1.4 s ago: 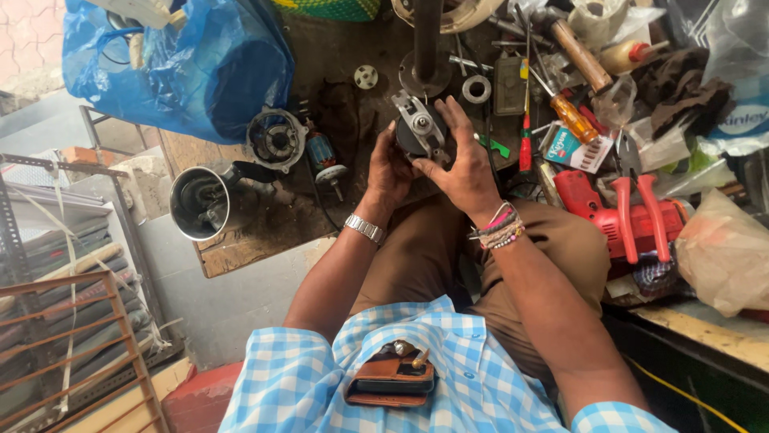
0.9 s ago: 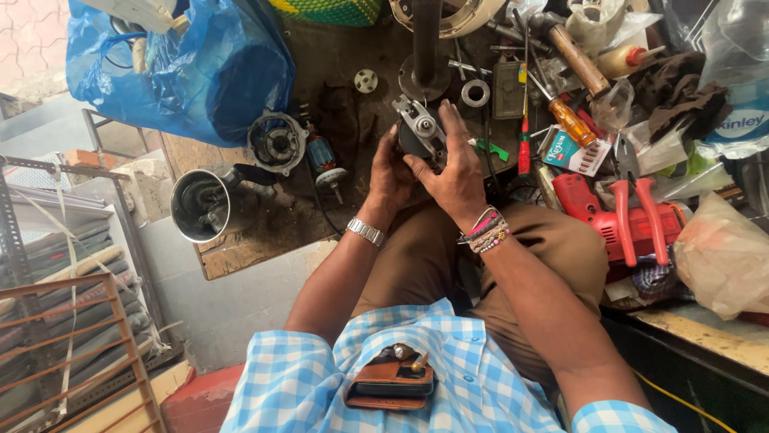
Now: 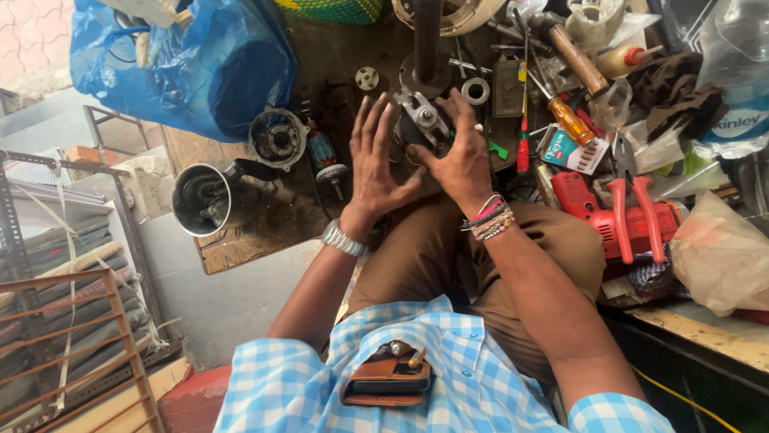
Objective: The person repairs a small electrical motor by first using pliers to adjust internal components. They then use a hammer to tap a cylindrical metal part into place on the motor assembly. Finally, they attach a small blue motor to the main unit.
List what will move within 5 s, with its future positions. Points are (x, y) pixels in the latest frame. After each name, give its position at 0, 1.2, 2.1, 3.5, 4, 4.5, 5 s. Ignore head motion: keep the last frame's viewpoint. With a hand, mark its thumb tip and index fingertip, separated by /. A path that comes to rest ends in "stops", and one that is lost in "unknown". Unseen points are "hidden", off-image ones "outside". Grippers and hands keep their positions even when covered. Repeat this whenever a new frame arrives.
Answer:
short hollow metal cylinder: (476, 91) (476, 91) (484, 89) (419, 102) (415, 103) (409, 103) (408, 110)
ball-peen hammer with wooden handle: (571, 52) (571, 52) (571, 52) (560, 42) (570, 27) (471, 80) (440, 99)
left hand: (423, 167)/(388, 105) (446, 159)/(408, 91) (449, 158)/(412, 93) (439, 118)/(416, 88) (438, 118)/(413, 89) (431, 116)/(405, 86) (432, 116)/(404, 82)
right hand: (411, 150)/(457, 89) (489, 85)/(514, 40) (519, 69)/(495, 68) (551, 70)/(576, 38) (566, 49)/(580, 21) (486, 133)/(499, 85) (469, 137)/(464, 98)

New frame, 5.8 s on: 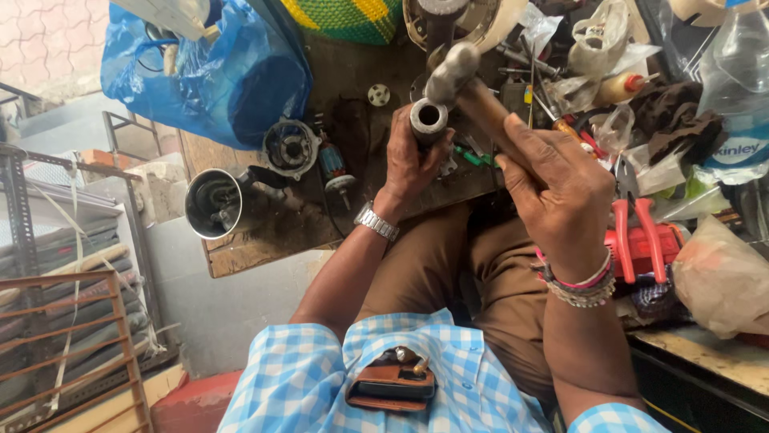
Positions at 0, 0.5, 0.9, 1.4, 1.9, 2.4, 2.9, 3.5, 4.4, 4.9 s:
ball-peen hammer with wooden handle: (483, 108) (466, 128) (473, 115) (483, 116) (473, 121) (465, 131) (472, 122) (470, 125) (484, 118) (486, 127)
right hand: (501, 160)/(511, 120) (490, 168)/(493, 132) (495, 156)/(503, 119) (504, 154)/(515, 119) (494, 169)/(505, 136) (491, 172)/(495, 138) (494, 166)/(500, 136) (492, 170)/(500, 140) (508, 162)/(523, 136) (515, 164)/(526, 135)

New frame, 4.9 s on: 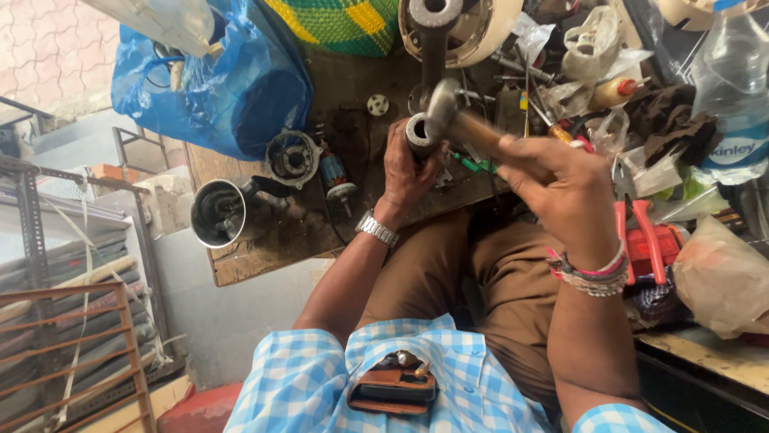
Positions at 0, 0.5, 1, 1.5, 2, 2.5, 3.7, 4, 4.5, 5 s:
short hollow metal cylinder: (421, 133) (419, 133) (418, 136) (420, 133) (424, 137) (422, 136) (417, 130) (417, 131) (445, 124) (522, 144)
ball-peen hammer with wooden handle: (477, 132) (482, 136) (469, 140) (486, 113) (470, 113) (470, 112) (488, 118) (479, 123) stops
left hand: (442, 146)/(420, 119) (437, 147)/(417, 118) (438, 149)/(417, 118) (439, 145)/(419, 119) (442, 150)/(421, 122) (439, 147)/(419, 123) (437, 144)/(416, 120) (439, 145)/(415, 119) (452, 160)/(424, 113) (453, 162)/(408, 106)
right hand: (506, 167)/(515, 140) (509, 175)/(520, 146) (503, 175)/(509, 145) (508, 158)/(521, 130) (491, 143)/(500, 114) (491, 158)/(501, 128) (503, 144)/(500, 127) (509, 135)/(488, 126) (425, 141)/(454, 85) (508, 162)/(526, 118)

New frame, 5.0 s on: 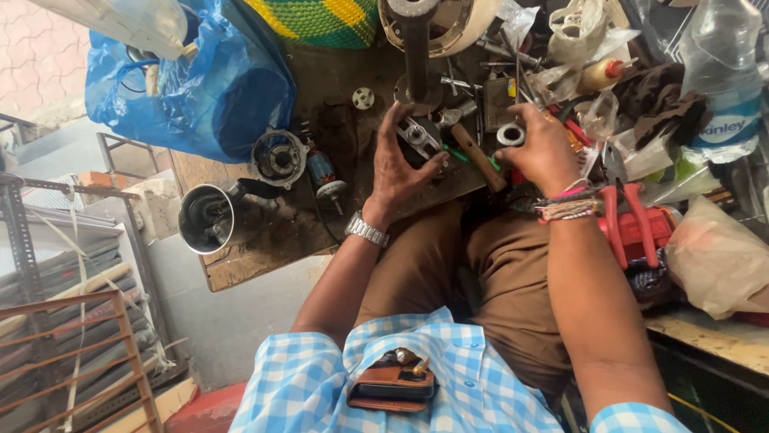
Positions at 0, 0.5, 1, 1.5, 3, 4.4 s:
left hand: (443, 158)/(393, 103) (443, 164)/(389, 102) (385, 148)/(376, 137) (406, 128)/(406, 126) (391, 117)/(404, 122) (388, 116)/(398, 118)
right hand: (498, 154)/(514, 108) (417, 162)/(425, 111) (415, 162)/(424, 112) (434, 171)/(429, 108) (434, 176)/(446, 132) (491, 152)/(497, 124)

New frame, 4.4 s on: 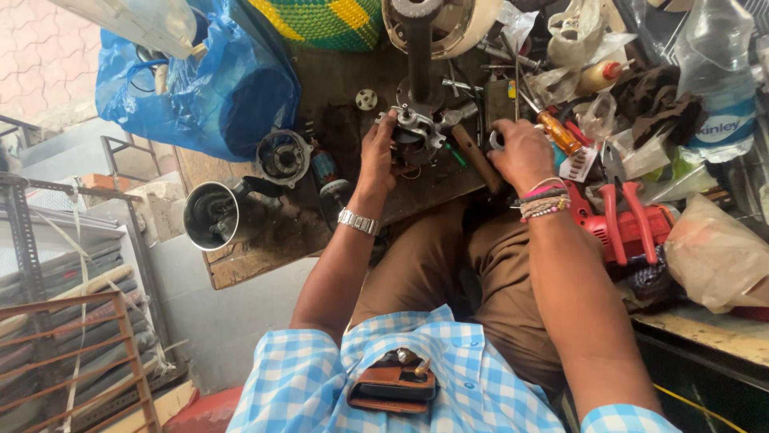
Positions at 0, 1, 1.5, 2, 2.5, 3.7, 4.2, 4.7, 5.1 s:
short hollow metal cylinder: (499, 141) (449, 138) (488, 121) (497, 144) stops
ball-peen hammer with wooden handle: (470, 148) (470, 148) (470, 148) (470, 148) (470, 148) (470, 148) (470, 148) (460, 137) (479, 108)
right hand: (491, 150)/(497, 122) (445, 138)/(448, 99) (476, 134)/(487, 96) (508, 149)/(497, 120) (415, 162)/(444, 83) (405, 171)/(431, 96) (449, 142)/(479, 103) (468, 166)/(474, 140) (487, 138)/(497, 117)

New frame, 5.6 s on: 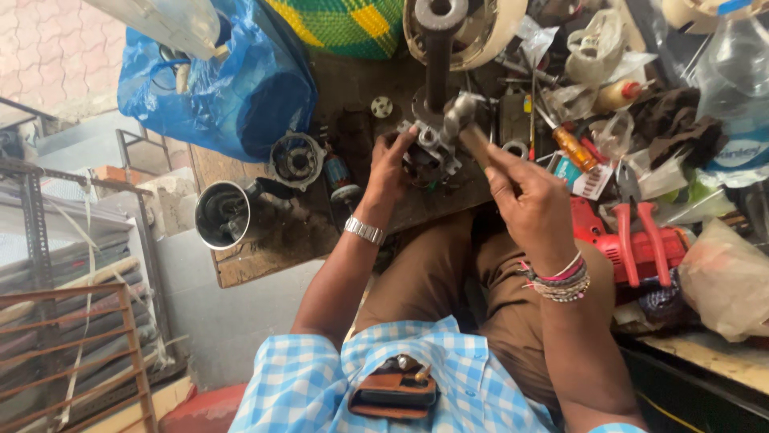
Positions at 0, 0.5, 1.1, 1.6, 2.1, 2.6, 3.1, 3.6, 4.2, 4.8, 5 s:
ball-peen hammer with wooden handle: (477, 143) (465, 158) (522, 124) (570, 120) (583, 136) stops
left hand: (412, 127)/(405, 128) (413, 129)/(407, 130) (410, 129)/(405, 130) (415, 128)/(410, 131) (420, 131)/(411, 131) (425, 136)/(414, 132) (426, 141)/(413, 136) (402, 180)/(423, 193) (394, 134)/(422, 131) (417, 139)/(406, 101) (425, 141)/(402, 99)
right hand: (490, 166)/(493, 141) (478, 182)/(481, 159) (531, 144)/(529, 125) (554, 143)/(568, 116) (426, 171)/(463, 102) (429, 176)/(454, 110) (430, 176)/(457, 112) (431, 175)/(462, 107) (422, 184)/(444, 126) (426, 183)/(467, 126) (427, 182)/(473, 123)

